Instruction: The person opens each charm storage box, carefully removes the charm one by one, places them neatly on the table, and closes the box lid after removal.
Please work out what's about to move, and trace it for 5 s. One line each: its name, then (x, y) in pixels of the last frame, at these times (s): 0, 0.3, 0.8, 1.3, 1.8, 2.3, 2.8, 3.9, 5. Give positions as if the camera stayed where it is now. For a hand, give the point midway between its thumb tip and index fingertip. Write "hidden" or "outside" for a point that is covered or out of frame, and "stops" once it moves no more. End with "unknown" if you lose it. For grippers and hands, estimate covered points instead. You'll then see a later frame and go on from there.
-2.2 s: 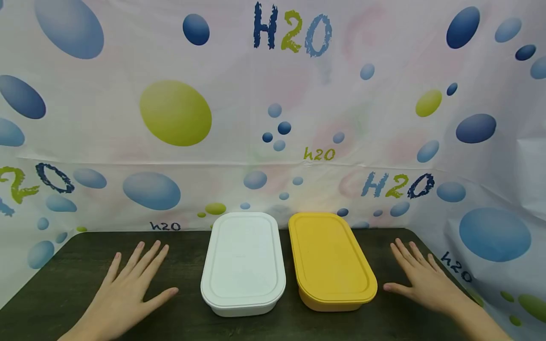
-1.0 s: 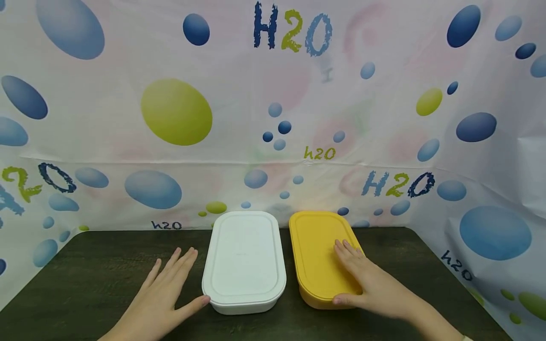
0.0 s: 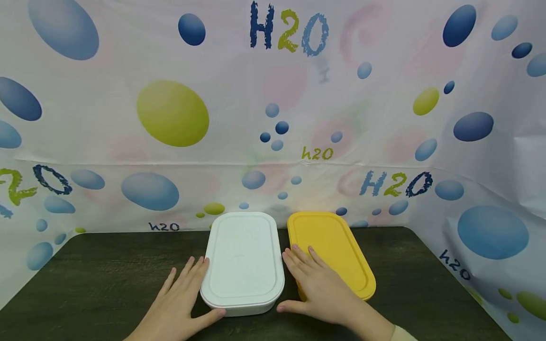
white plastic box lid: (243, 258) (243, 258) (243, 258) (243, 258) (243, 257) (243, 256) (243, 254) (231, 245) (227, 253)
left hand: (216, 282) (217, 282) (218, 281) (219, 280) (219, 280) (219, 278) (219, 277) (201, 276) (200, 283)
right hand: (280, 280) (276, 279) (272, 279) (271, 280) (269, 282) (269, 282) (272, 278) (272, 255) (261, 246)

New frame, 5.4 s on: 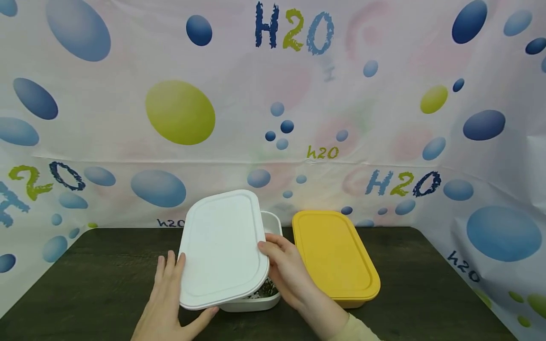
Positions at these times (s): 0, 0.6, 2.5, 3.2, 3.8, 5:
white plastic box lid: (224, 247) (208, 250) (176, 242) (165, 239) (162, 247) (142, 265)
left hand: (199, 277) (225, 287) unknown
right hand: (257, 240) (237, 243) (189, 278) (202, 271) (203, 269) (184, 274)

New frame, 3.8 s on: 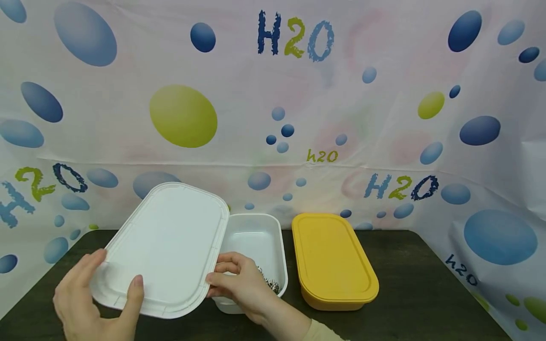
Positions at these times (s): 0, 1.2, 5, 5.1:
white plastic box lid: (166, 248) (147, 266) (89, 281) (86, 283)
left hand: (119, 262) (147, 328) (90, 330) (105, 319)
right hand: (204, 270) (185, 275) (122, 301) (133, 296)

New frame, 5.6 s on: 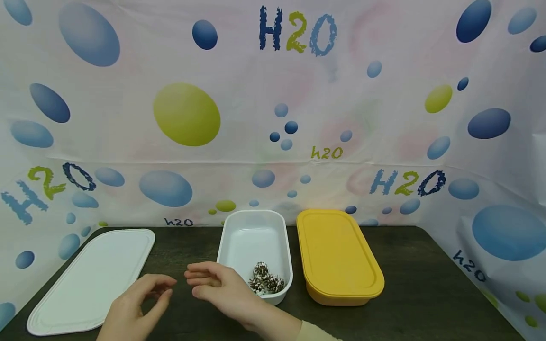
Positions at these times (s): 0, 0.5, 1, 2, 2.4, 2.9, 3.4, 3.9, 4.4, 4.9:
left hand: (173, 290) (221, 281) (263, 278) (305, 272) (310, 273) (314, 276) stops
right hand: (187, 278) (230, 264) (266, 258) (325, 243) (346, 241) (360, 241) (362, 243) (365, 243) (367, 238) (368, 235)

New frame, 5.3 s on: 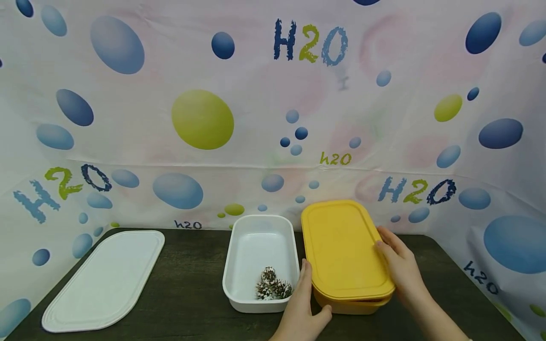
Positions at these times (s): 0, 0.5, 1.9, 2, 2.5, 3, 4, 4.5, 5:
yellow plastic box lid: (346, 249) (345, 246) (333, 240) (331, 242) (321, 243) (314, 233) (296, 226) (286, 228) (278, 235)
left hand: (320, 280) (316, 280) (319, 277) (320, 277) (328, 278) (308, 272) (279, 262) (275, 266) (265, 277)
right hand: (380, 232) (380, 227) (367, 221) (364, 222) (353, 220) (348, 220) (300, 258) (311, 250) (311, 251)

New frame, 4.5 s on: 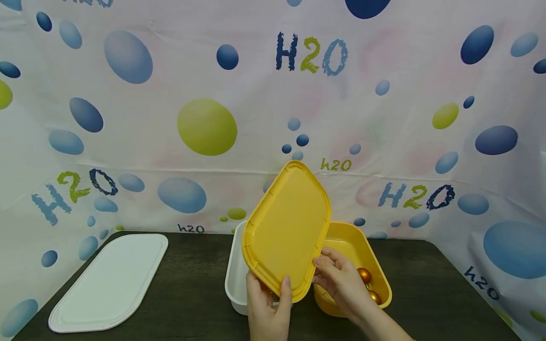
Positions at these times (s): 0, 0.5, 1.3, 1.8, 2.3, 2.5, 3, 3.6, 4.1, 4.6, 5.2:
yellow plastic box lid: (288, 232) (279, 239) (257, 253) (232, 259) (208, 262) (198, 263) (180, 268) (183, 277) stops
left hand: (276, 269) (267, 280) (222, 284) (242, 316) (219, 327) (211, 328) (186, 326) (184, 324) (190, 325) (195, 327) (191, 332)
right hand: (311, 254) (311, 255) (292, 259) (269, 264) (245, 264) (239, 264) (220, 285) (214, 310) (216, 315) stops

